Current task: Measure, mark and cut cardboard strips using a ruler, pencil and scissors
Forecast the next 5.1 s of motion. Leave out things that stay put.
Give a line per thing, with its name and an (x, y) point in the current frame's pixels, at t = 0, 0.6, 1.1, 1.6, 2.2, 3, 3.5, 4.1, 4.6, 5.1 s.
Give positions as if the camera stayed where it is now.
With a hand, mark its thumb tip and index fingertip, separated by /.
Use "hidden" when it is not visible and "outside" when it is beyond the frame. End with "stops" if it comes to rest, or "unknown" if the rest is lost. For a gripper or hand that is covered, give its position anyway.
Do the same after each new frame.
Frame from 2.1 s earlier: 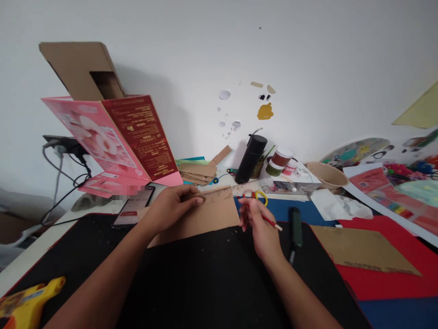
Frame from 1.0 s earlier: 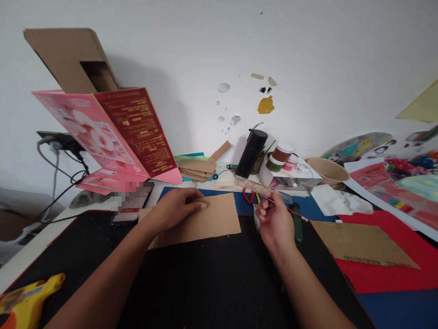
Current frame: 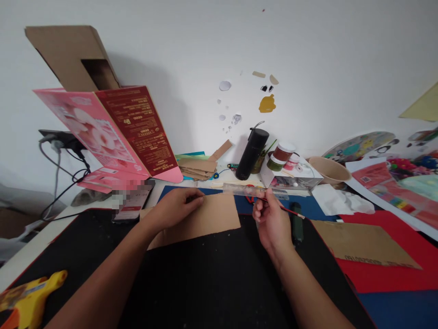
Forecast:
brown cardboard strip: (195, 219) (193, 222) (193, 221) (193, 221) (193, 221) (192, 219) (186, 185) (186, 184) (196, 189) (200, 209)
clear plastic ruler: (256, 192) (254, 193) (251, 193) (251, 194) (236, 200) (233, 217) (229, 223) (206, 226) (214, 228) (217, 238)
red pencil: (285, 208) (284, 208) (283, 208) (283, 208) (279, 208) (264, 211) (258, 215) (233, 216) (235, 214) (233, 221)
left hand: (203, 200)/(206, 201) (196, 203)/(208, 196) (196, 201)/(206, 194) (199, 196)/(206, 192) (190, 178)/(193, 181) (192, 237)/(194, 200) (188, 201)/(177, 176) (187, 202)/(174, 175) (192, 209)/(186, 181) (194, 224)/(197, 196)
right hand: (268, 185)/(258, 196) (266, 186)/(258, 196) (265, 186)/(258, 197) (264, 186)/(257, 197) (260, 188)/(250, 199) (247, 195)/(245, 217) (238, 200)/(235, 218) (218, 208)/(224, 221) (223, 211)/(225, 203) (233, 227)/(230, 214)

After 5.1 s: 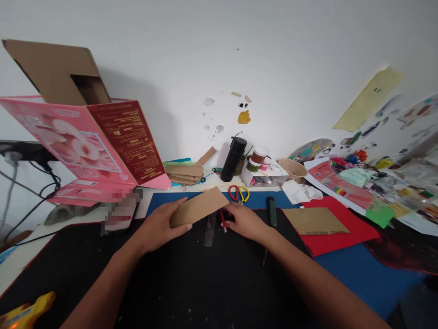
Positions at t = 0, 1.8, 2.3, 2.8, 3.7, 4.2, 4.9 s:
brown cardboard strip: (194, 209) (190, 221) stops
red and yellow handled scissors: (239, 197) (239, 197) (239, 198) (241, 194) (234, 213) (230, 223) (250, 206)
right hand: (223, 222)/(219, 211) (248, 201)/(244, 197) (247, 201)/(246, 198) (247, 200)/(247, 197) (231, 219)/(237, 224) (235, 238)/(226, 238) (252, 207)/(235, 204)

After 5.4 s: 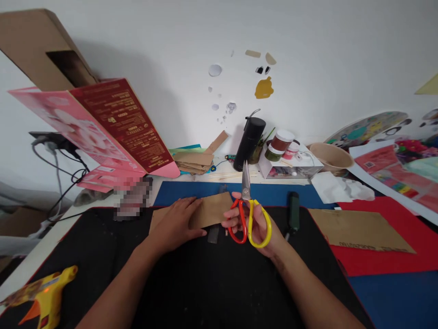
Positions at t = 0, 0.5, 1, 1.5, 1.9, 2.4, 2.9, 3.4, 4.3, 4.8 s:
brown cardboard strip: (197, 213) (196, 180) (207, 198) (207, 189) (182, 189) (147, 180) (166, 187) (168, 188) (183, 195) (210, 209)
red and yellow handled scissors: (247, 206) (251, 207) (255, 210) (263, 209) (241, 210) (224, 216) (227, 218) (227, 222) (248, 207) (241, 215)
left hand: (202, 230)/(201, 200) (202, 197)/(197, 166) (210, 208)/(219, 184) (224, 220)/(219, 230) (198, 191)/(199, 199) (165, 176)/(170, 180) (188, 186)/(190, 191) (190, 188)/(191, 194) (189, 205)/(185, 197) (200, 203)/(206, 212)
right hand: (256, 202)/(233, 195) (259, 202)/(238, 200) (246, 204)/(245, 207) (253, 200)/(252, 205) (230, 203)/(230, 209) (209, 213)/(210, 213) (213, 216)/(213, 218) (213, 219)/(214, 222) (242, 200)/(234, 201) (228, 208)/(230, 212)

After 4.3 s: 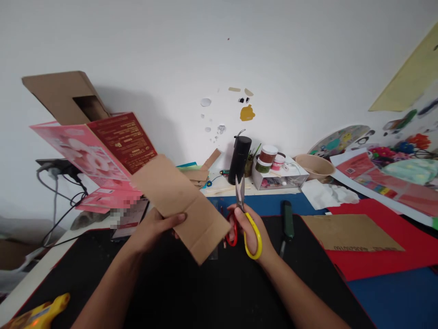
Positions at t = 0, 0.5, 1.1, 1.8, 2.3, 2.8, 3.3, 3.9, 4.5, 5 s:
brown cardboard strip: (181, 207) (207, 218) (234, 193) (184, 162) (208, 158) (216, 175) (217, 181) (221, 184) stops
red and yellow handled scissors: (242, 214) (236, 222) (254, 214) (217, 246) stops
left hand: (187, 215)/(184, 210) (197, 212)/(203, 222) (202, 210)/(199, 222) (148, 189)/(156, 197) (165, 178)/(169, 191) (182, 186)/(181, 200) (185, 188)/(184, 200) stops
right hand: (235, 207)/(229, 210) (223, 216)/(226, 221) (242, 203)/(247, 208) (200, 254)/(201, 248) (200, 251)/(203, 247) (202, 246)/(205, 244) stops

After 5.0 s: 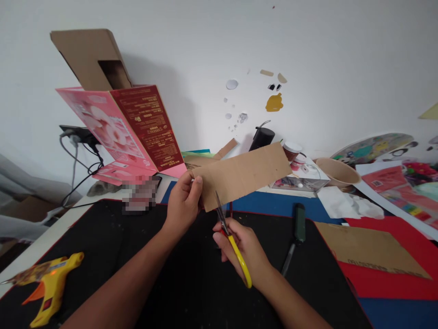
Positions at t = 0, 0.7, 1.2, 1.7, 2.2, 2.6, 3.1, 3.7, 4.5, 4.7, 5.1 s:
left hand: (205, 174)/(201, 188) (205, 175)/(203, 187) (206, 176)/(205, 186) (207, 177)/(204, 189) (207, 178)/(205, 189) (207, 178)/(205, 190) (206, 176)/(204, 188) (211, 181)/(208, 192) stops
right hand: (211, 234)/(214, 234) (211, 235)/(214, 234) (212, 231)/(216, 237) (214, 230)/(220, 237) (218, 231)/(223, 237) (218, 230)/(222, 236) (215, 239)/(217, 231) (216, 232)/(218, 231) (218, 228)/(225, 239) stops

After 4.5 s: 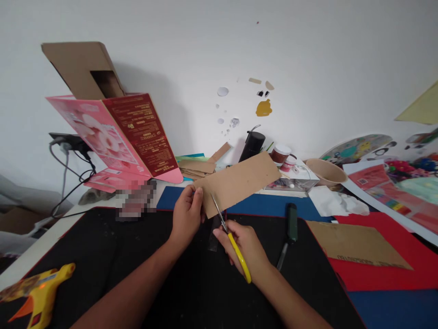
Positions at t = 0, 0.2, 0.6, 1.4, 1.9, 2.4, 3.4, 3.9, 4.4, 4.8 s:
right hand: (212, 231)/(220, 241) (212, 230)/(221, 242) (212, 231)/(221, 242) (210, 240)/(213, 233) (212, 233)/(217, 241) (212, 232)/(221, 242) (209, 241)/(214, 236) (207, 248)/(212, 232) (211, 237)/(216, 240) (214, 231)/(222, 244)

